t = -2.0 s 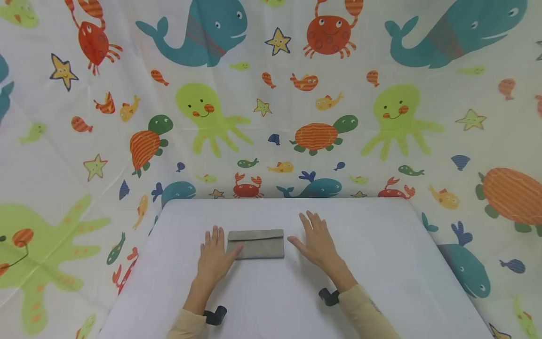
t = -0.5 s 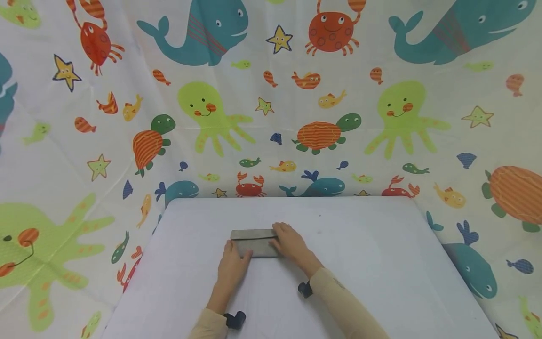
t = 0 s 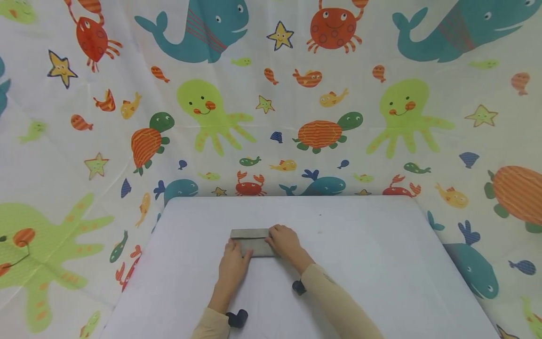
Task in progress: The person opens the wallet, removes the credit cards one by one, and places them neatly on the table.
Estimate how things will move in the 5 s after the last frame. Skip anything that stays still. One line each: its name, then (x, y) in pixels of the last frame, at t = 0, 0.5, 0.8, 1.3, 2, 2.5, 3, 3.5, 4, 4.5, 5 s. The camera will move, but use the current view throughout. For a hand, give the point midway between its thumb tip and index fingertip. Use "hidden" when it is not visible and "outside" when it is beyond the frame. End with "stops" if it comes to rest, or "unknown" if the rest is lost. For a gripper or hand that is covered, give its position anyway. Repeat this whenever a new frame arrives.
left hand: (238, 248) (240, 246) (240, 245) (241, 244) (241, 244) (241, 245) (242, 246) (242, 246) (242, 246) (233, 238) (224, 235)
right hand: (263, 238) (259, 236) (262, 234) (261, 234) (261, 230) (263, 224) (270, 222) (278, 223) stops

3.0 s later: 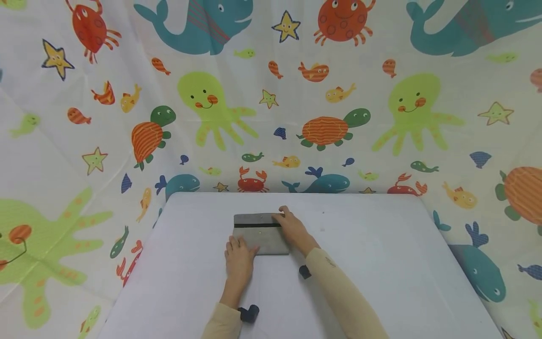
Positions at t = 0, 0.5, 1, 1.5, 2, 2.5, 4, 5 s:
gray trifold wallet: (261, 236) (261, 235) (262, 235) (262, 235) (261, 236) (262, 236) (261, 242) (261, 248)
left hand: (243, 244) (243, 244) (244, 244) (235, 235) (226, 232) (226, 232) (222, 260) (235, 275)

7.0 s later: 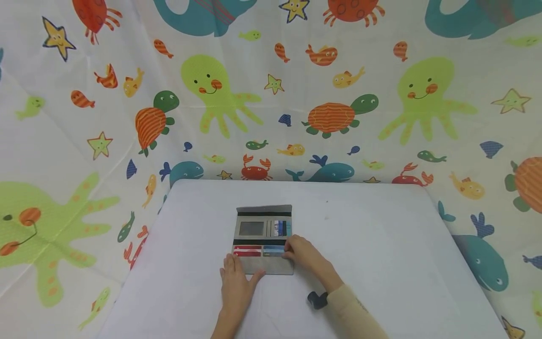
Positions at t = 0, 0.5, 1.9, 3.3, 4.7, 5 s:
black VIP card: (274, 254) (275, 254) (276, 252) (276, 250) (285, 239) (297, 233)
right hand: (279, 256) (279, 256) (278, 255) (279, 246) (290, 235) (302, 230)

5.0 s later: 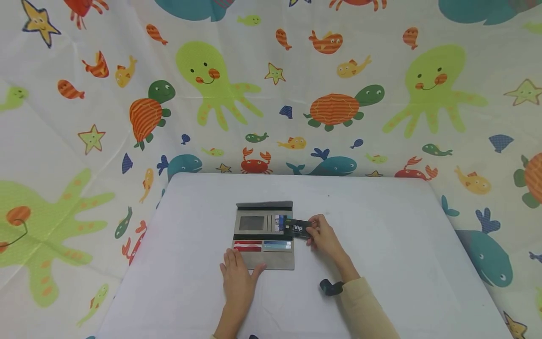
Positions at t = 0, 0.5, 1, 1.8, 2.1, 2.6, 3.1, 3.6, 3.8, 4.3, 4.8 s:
black VIP card: (298, 229) (310, 218) (308, 208) (308, 197) stops
right hand: (303, 226) (315, 217) (313, 207) (315, 195) (314, 194) (314, 196) (311, 201) (303, 216) (298, 221) (285, 238) (283, 245)

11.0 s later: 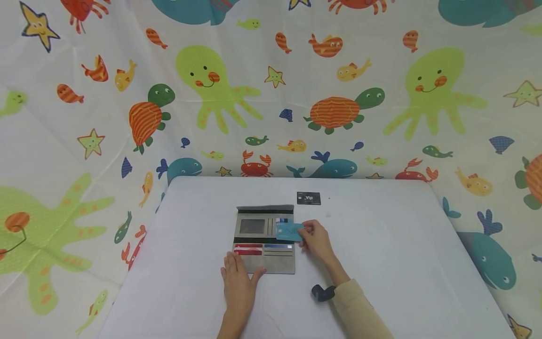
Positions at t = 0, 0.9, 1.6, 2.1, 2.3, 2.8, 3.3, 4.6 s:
light blue card: (290, 232) (302, 223) (309, 216) (310, 214) stops
right hand: (296, 228) (308, 223) (315, 218) stops

